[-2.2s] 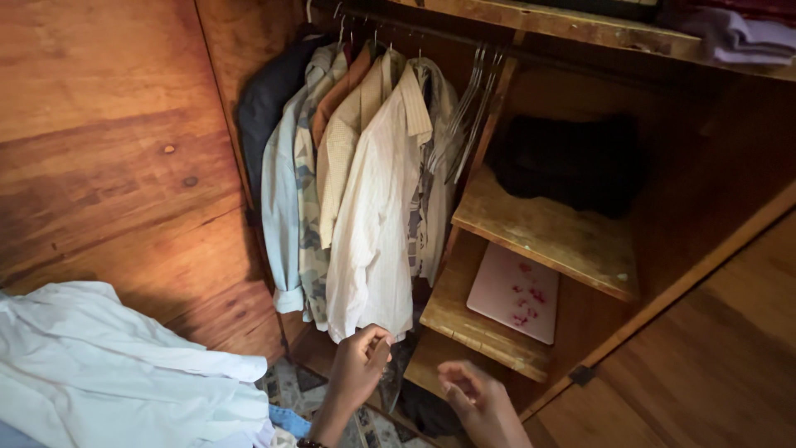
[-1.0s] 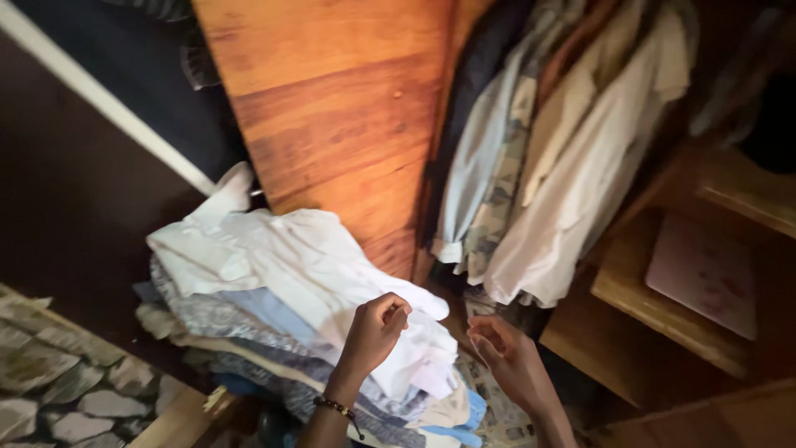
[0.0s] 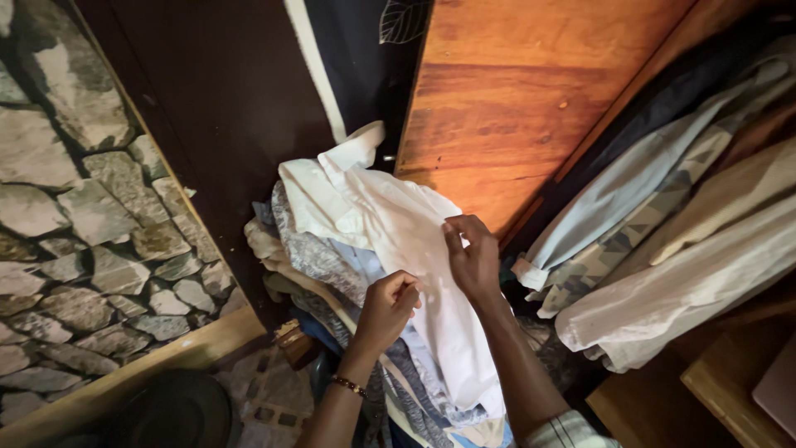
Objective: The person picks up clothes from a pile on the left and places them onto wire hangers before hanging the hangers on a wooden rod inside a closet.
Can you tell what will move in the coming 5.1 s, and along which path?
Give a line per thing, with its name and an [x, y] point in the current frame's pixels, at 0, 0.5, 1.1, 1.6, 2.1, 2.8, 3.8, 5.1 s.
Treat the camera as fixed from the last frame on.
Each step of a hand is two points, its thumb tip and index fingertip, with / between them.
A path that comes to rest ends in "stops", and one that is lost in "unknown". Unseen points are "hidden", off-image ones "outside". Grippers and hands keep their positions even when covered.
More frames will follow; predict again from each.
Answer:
white collared shirt: [423, 255] [449, 290] [444, 303] [479, 341] [485, 292] [592, 401] outside [631, 414]
left hand: [421, 286]/[423, 293] [369, 228]/[367, 226] [400, 162]/[384, 165] [423, 186]/[414, 196] [604, 256]/[600, 246] outside outside outside
right hand: [448, 226]/[450, 224] [553, 297]/[545, 302] [526, 360]/[535, 373] [595, 396]/[603, 416] [580, 339]/[576, 334] outside outside outside

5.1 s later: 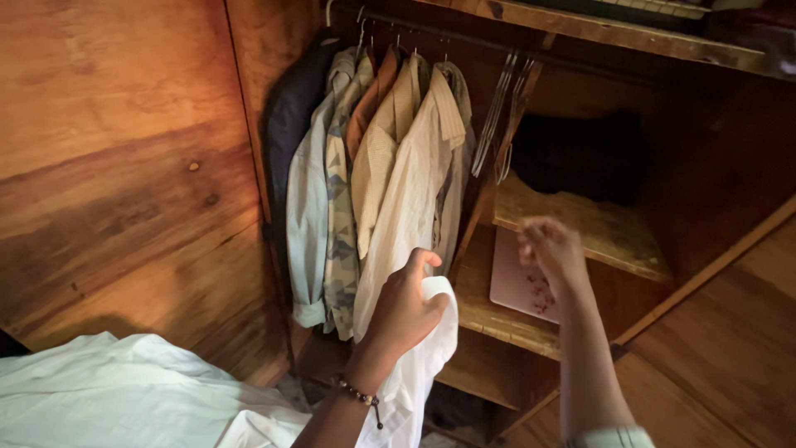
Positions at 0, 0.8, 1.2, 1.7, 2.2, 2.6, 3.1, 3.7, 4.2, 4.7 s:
white collared shirt: [410, 373] [411, 372] [414, 372] [409, 370] [414, 370] [413, 375] [418, 364] [423, 364] [426, 377] [432, 394]
wire hanger: hidden [508, 123] [519, 127] [534, 146] [564, 162] [619, 209] [659, 252] [565, 325] [481, 329] [471, 323]
left hand: [441, 294]/[433, 263] [420, 302]/[411, 277] [424, 302]/[417, 277] [420, 293]/[417, 279] [439, 292]/[429, 276] [441, 279]/[424, 286] [425, 263]/[438, 255] [410, 289]/[440, 239] [437, 308]/[447, 241] [487, 318]/[489, 285]
right hand: [526, 229]/[522, 236] [519, 169]/[508, 157] [535, 155]/[528, 154] [557, 195]/[551, 200] [591, 244]/[584, 242] [658, 312]/[644, 305] outside [767, 387]/[748, 395] [638, 353]/[624, 364] [595, 336]/[584, 345]

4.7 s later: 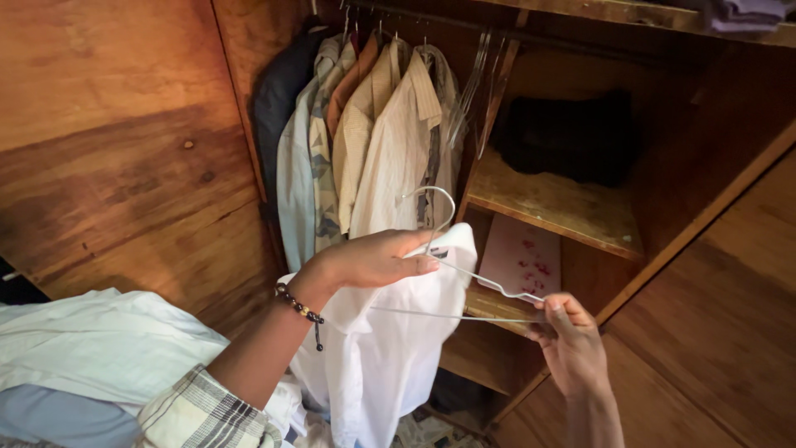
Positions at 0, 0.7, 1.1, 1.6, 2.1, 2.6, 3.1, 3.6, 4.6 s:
white collared shirt: [386, 336] [378, 354] [375, 357] [414, 347] [453, 358] [430, 333] [415, 308] [430, 336] [472, 368]
wire hanger: [433, 280] [437, 281] [438, 272] [428, 285] [457, 273] [441, 251] [424, 241] [436, 254] [530, 300]
left hand: [437, 267]/[448, 242] [432, 235]/[438, 232] [435, 225]/[435, 228] [435, 265]/[436, 259] [469, 262]/[460, 258] [461, 233]/[455, 217] [439, 227]/[443, 218] [452, 239]/[450, 230] [397, 301]/[402, 284]
right hand: [556, 298]/[545, 306] [530, 325]/[518, 290] [421, 355]/[430, 334] [559, 287]/[551, 289] [588, 294]/[589, 294] [473, 346]/[474, 329] [559, 327]/[558, 327] [592, 323]/[592, 323] [567, 236]/[547, 253]

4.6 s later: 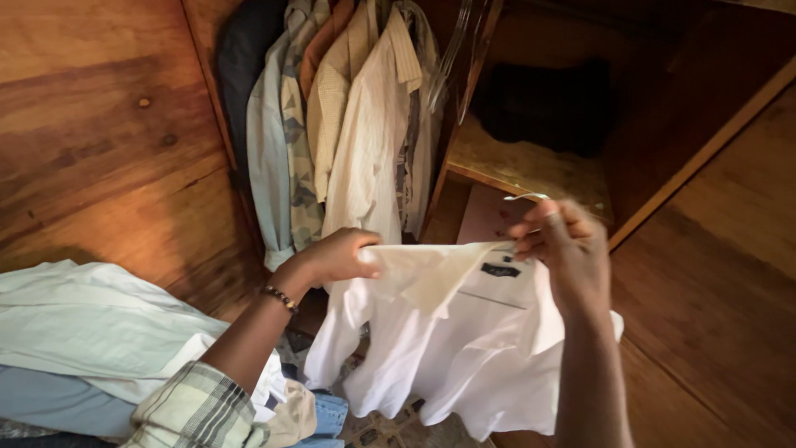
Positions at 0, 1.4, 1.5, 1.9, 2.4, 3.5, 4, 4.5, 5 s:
white collared shirt: [454, 336] [449, 344] [449, 345] [459, 355] [469, 380] [369, 353] [290, 326] [259, 321] [256, 323]
off-white collared shirt: [106, 324] [106, 324] [106, 324] [106, 324] [106, 324] [106, 324] [106, 324] outside outside
wire hanger: [510, 268] [480, 262] [482, 263] [492, 276] [497, 302] [411, 290] [329, 268] [297, 257] [292, 255]
left hand: [378, 276]/[382, 258] [461, 238]/[453, 236] [463, 240]/[457, 235] [470, 259]/[464, 254] [453, 304]/[442, 280] [135, 351]/[141, 355] outside outside outside
right hand: [546, 205]/[526, 222] [517, 304]/[508, 279] [506, 301]/[508, 294] [508, 297]/[503, 261] [496, 289]/[487, 279] [409, 272]/[408, 261] [328, 251]/[323, 241] [289, 242]/[287, 233] [283, 240]/[284, 236]

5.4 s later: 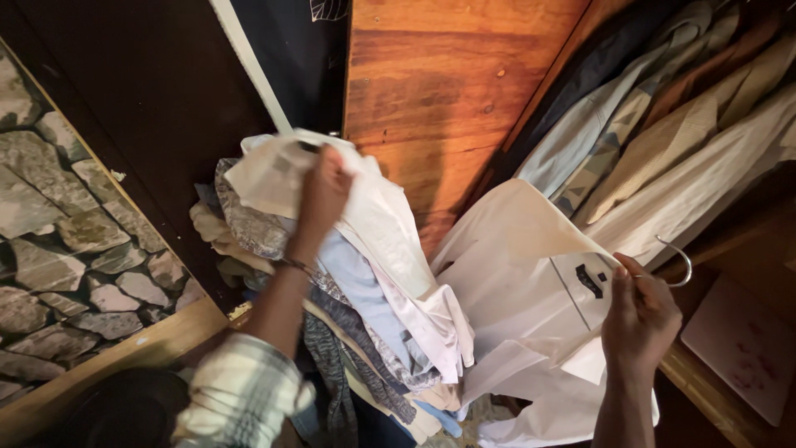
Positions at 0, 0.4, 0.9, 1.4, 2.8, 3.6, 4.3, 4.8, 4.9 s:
white collared shirt: [535, 317] [545, 327] [568, 358] [649, 442] outside outside outside outside outside
off-white collared shirt: [367, 218] [374, 221] [379, 232] [435, 212] [680, 398] [704, 426] [677, 412] [661, 387] [666, 385]
wire hanger: [614, 286] [631, 304] [673, 343] [789, 444] outside outside outside outside outside
left hand: [353, 172]/[343, 163] [373, 223]/[371, 189] [397, 148]/[394, 134] [551, 111]/[540, 109] outside outside [750, 427]/[784, 447] [730, 349]/[737, 341] [734, 347]/[740, 339]
right hand: [619, 269]/[621, 259] [637, 288]/[638, 279] [683, 329]/[685, 317] outside outside outside outside outside outside

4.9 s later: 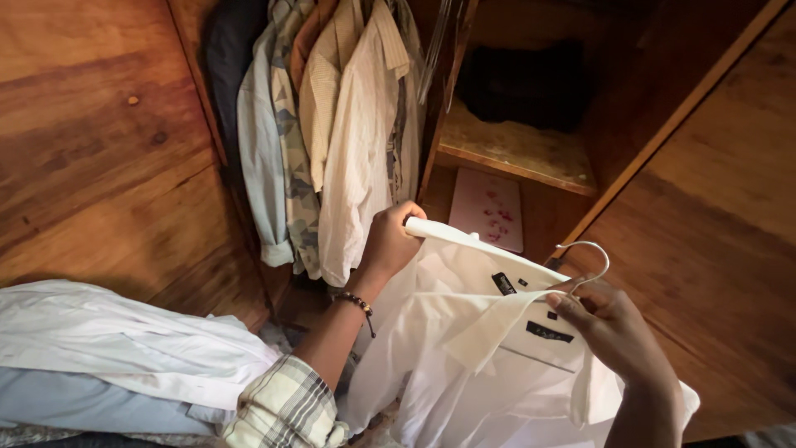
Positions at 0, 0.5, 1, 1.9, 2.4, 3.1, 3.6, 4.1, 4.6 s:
white collared shirt: [504, 383] [516, 375] [525, 381] [536, 394] [531, 394] [505, 386] [499, 380] [472, 363] [444, 356]
off-white collared shirt: [454, 269] [453, 281] [453, 295] [440, 296] [429, 301] [411, 300] [404, 304] [402, 296] [378, 295]
wire hanger: [560, 311] [571, 299] [566, 301] [610, 317] [602, 317] [568, 305] [548, 300] [511, 274] [491, 267]
left hand: [423, 226]/[421, 219] [428, 299]/[430, 288] [474, 392]/[481, 356] [430, 232]/[413, 239] [422, 242]/[413, 246] [513, 287]/[506, 288] [537, 297]/[531, 285] [490, 269]/[497, 231] [484, 263]/[484, 247]
right hand: [553, 297]/[547, 302] [566, 280]/[568, 274] [561, 287]/[558, 283] [604, 299]/[599, 308] [600, 301]/[590, 305] [561, 295]/[554, 299] [538, 289]/[531, 282] [559, 281]/[548, 284] [535, 259]/[547, 253]

